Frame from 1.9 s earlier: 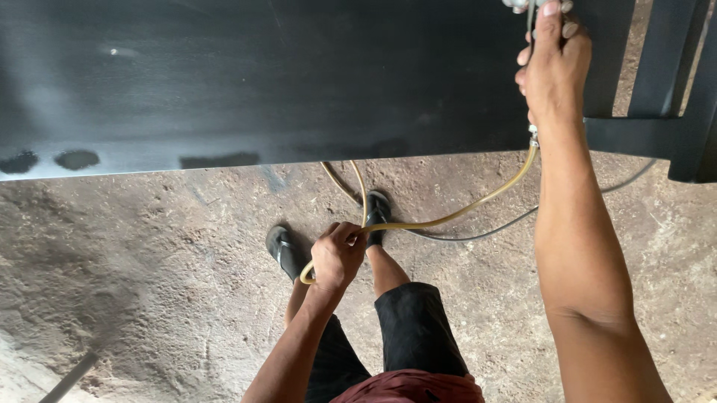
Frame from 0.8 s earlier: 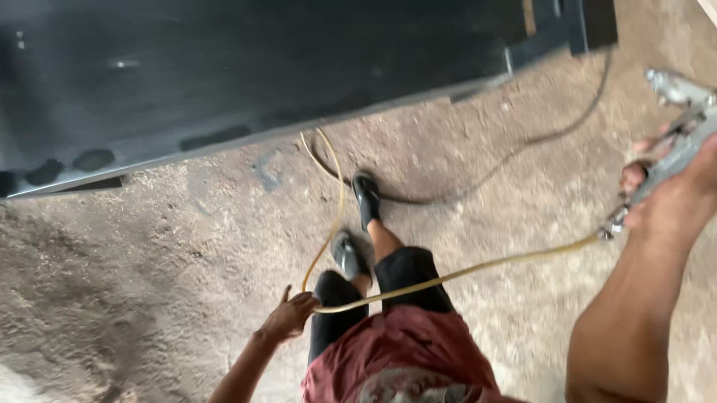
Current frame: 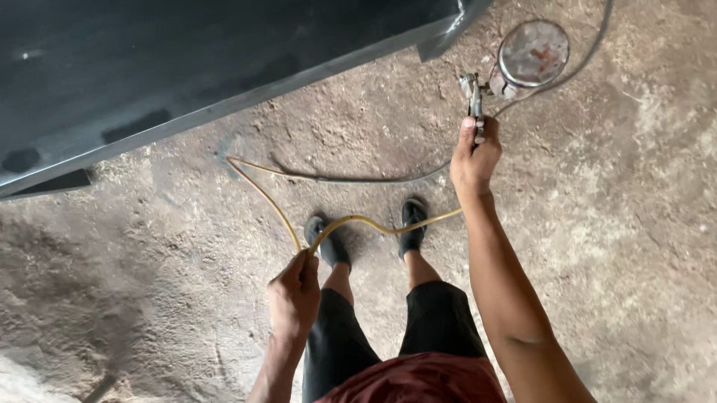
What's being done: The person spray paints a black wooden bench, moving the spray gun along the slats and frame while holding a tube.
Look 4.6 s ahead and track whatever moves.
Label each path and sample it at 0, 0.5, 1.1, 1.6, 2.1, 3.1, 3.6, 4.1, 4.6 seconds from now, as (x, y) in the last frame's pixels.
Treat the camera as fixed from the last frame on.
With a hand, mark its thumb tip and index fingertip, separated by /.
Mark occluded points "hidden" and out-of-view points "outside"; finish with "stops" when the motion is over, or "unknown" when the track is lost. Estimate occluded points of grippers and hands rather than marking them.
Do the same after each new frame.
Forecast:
metal spray gun with paint cup: (502, 84) (503, 85) (508, 89) (537, 111) (592, 96) (475, 157) (450, 244) (467, 147) (445, 129)
yellow and grey air hose: (342, 221) (365, 215) (378, 209) (387, 210) (397, 207) (333, 206) (294, 239) (314, 182) (329, 170)
left hand: (313, 256)/(312, 253) (344, 252)/(342, 251) (363, 241)/(359, 240) (372, 240)/(370, 243) (378, 237)/(376, 244) (357, 216)/(357, 214) (362, 299)/(359, 285) (357, 169)/(352, 172) (378, 164)/(373, 163)
right hand: (470, 116)/(471, 120) (475, 120)/(476, 124) (481, 123)/(483, 125) (501, 149)/(501, 141) (547, 144)/(543, 132) (458, 192)/(453, 171) (422, 282)/(425, 252) (439, 170)/(440, 163) (423, 149)/(429, 146)

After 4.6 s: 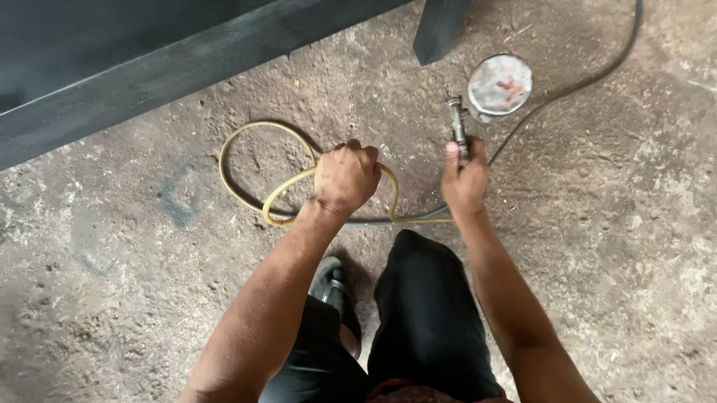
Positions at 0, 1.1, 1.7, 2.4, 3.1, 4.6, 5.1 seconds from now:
metal spray gun with paint cup: (478, 106) (472, 116) (514, 110) (537, 87) (538, 88) (554, 84) (596, 44)
yellow and grey air hose: (297, 178) (315, 183) (308, 171) (311, 159) (311, 155) (312, 153) (306, 150)
left hand: (376, 164)/(369, 165) (391, 170)/(381, 170) (386, 155)/(374, 156) (390, 139)/(378, 138) (389, 135)/(377, 135) (393, 135)/(381, 133) (388, 119)/(374, 120)
right hand: (447, 141)/(455, 141) (455, 150)/(458, 153) (483, 146)/(487, 137) (502, 129)/(505, 119) (502, 132)/(502, 121) (512, 130)/(512, 122) (537, 103)/(535, 79)

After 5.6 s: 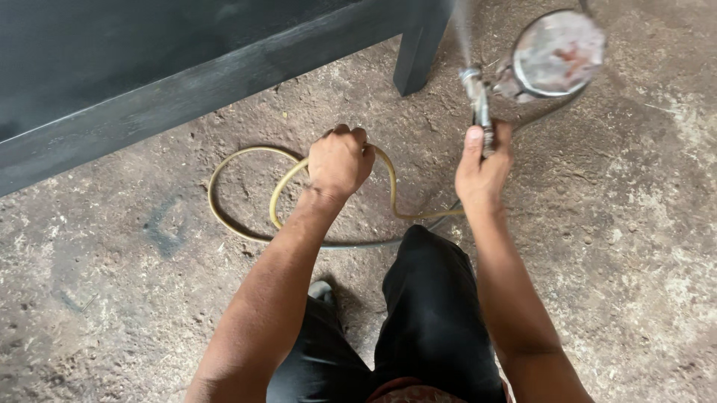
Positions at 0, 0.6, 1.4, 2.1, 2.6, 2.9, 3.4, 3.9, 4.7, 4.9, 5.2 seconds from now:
metal spray gun with paint cup: (512, 82) (516, 80) (450, 18) (253, 41) (173, 191) (222, 152) (176, 178) (258, 132) outside outside outside
yellow and grey air hose: (294, 170) (294, 174) (287, 181) (166, 248) (97, 352) (86, 363) (92, 368) (94, 357) outside outside outside
left hand: (370, 146)/(358, 148) (374, 151)/(362, 150) (366, 145)/(356, 151) (194, 267)/(180, 268) (153, 395)/(141, 401) (160, 384)/(144, 392) outside (172, 385)/(154, 394) outside outside outside
right hand: (478, 130)/(480, 126) (479, 130)/(482, 127) (461, 7)/(458, 53) (259, 103)/(282, 121) (170, 248)/(187, 195) (205, 211)/(232, 175) (169, 234)/(195, 187) (250, 193)/(274, 174) outside outside outside

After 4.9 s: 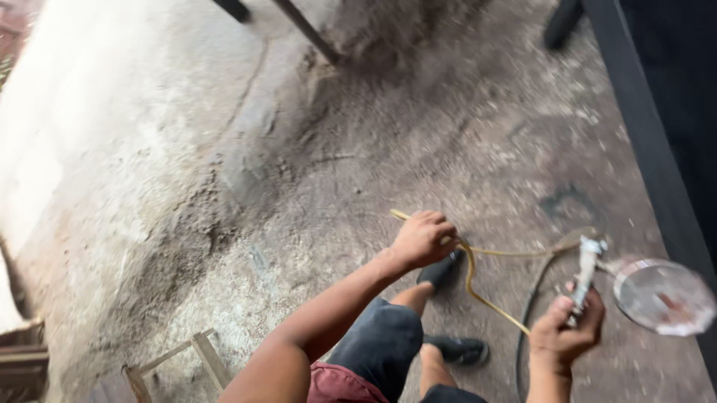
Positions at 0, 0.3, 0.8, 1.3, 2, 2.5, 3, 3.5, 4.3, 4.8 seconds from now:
metal spray gun with paint cup: (622, 285) (613, 228) (629, 251) (645, 275) hidden hidden outside outside outside outside
yellow and grey air hose: (470, 251) (468, 210) (503, 225) (520, 271) (467, 303) (471, 337) (498, 393) outside outside (650, 399)
left hand: (457, 243)/(449, 238) (458, 201)/(452, 196) (502, 222)/(494, 216) (513, 269)/(503, 261) (465, 300)/(462, 289) (472, 338)/(468, 320) (486, 388)/(490, 377) outside outside (649, 353)/(630, 343)
right hand: (563, 293)/(575, 285) (580, 248)/(582, 246) (576, 239)/(575, 238) (598, 272)/(594, 270) unknown

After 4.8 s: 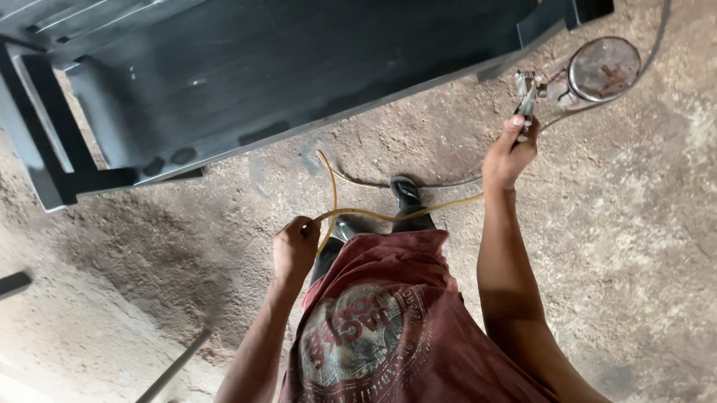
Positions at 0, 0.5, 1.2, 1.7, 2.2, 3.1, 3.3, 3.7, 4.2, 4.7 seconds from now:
metal spray gun with paint cup: (557, 90) (400, 91) (174, 62) (183, 95) (177, 111) (177, 57) (173, 60) (154, 58) (110, 55) (87, 73)
yellow and grey air hose: (345, 210) (261, 251) (259, 226) (262, 224) (257, 217) (255, 187) (254, 190) (262, 213) (200, 213) (161, 223)
left hand: (314, 220)/(312, 226) (229, 272)/(228, 275) (249, 256)/(254, 260) (258, 239)/(263, 244) (255, 228)/(259, 235) (251, 196)/(256, 205) (251, 202)/(256, 211) (246, 253)/(251, 260) (193, 235)/(194, 239) (150, 240)/(154, 243)
right hand: (518, 119)/(512, 115) (381, 135)/(379, 133) (188, 77)/(205, 82) (198, 108)/(217, 109) (193, 125)/(213, 121) (186, 67)/(209, 67) (180, 69)/(205, 69) (160, 70)/(179, 75) (122, 72)/(148, 77) (91, 86)/(113, 90)

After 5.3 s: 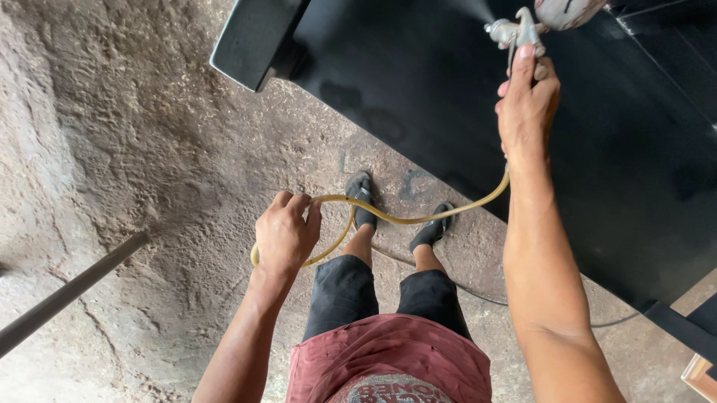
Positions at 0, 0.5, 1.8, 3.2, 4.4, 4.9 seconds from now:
metal spray gun with paint cup: (536, 28) (545, 22) (604, 115) (623, 152) (602, 141) outside
yellow and grey air hose: (345, 199) (346, 194) (377, 196) (429, 221) (416, 234) (499, 294)
left hand: (318, 203)/(310, 202) (321, 196)/(312, 196) (346, 195)/(336, 196) (412, 222)/(400, 223) (371, 234)/(361, 233) (472, 296)/(460, 296)
right hand: (530, 44)/(511, 69) (534, 37)/(516, 63) (565, 130)/(544, 137) (587, 171)/(579, 171) (557, 165)/(563, 160) (676, 255)/(663, 250)

